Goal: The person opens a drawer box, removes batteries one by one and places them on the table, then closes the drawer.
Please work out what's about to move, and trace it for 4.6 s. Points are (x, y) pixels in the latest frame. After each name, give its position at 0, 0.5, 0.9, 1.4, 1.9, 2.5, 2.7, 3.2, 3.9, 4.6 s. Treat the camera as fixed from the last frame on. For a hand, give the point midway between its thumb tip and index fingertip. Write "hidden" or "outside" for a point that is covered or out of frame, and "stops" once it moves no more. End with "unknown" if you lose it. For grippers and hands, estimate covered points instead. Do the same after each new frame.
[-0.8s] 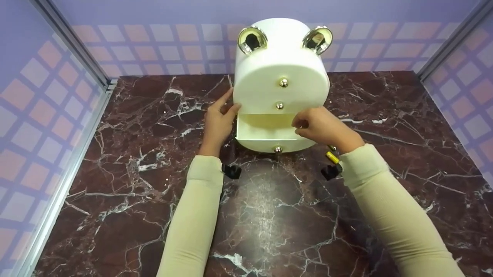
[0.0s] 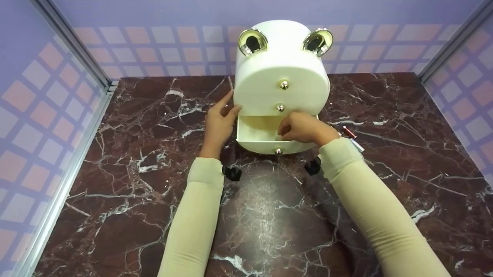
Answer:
pinkish-red battery: hidden hidden hidden hidden hidden (288, 138) (295, 135) (308, 128) (336, 132) (354, 146)
right hand: (278, 136) (271, 141) (271, 144) (271, 144) (272, 143) (288, 137) (294, 134) (309, 130) (335, 135) (351, 148)

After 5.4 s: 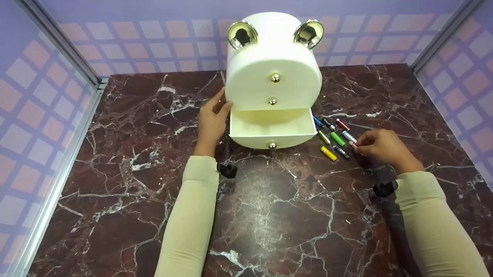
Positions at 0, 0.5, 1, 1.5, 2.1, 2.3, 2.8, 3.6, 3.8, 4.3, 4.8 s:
white drawer with gold knob: (273, 132) (273, 132) (273, 132) (273, 132) (273, 132) (273, 132) (272, 132) (271, 128) (272, 126) (271, 119) (270, 117)
right hand: (353, 146) (353, 149) (353, 148) (346, 139) (307, 144) (290, 148) (270, 147) (266, 141) (269, 138) (269, 126) (270, 122)

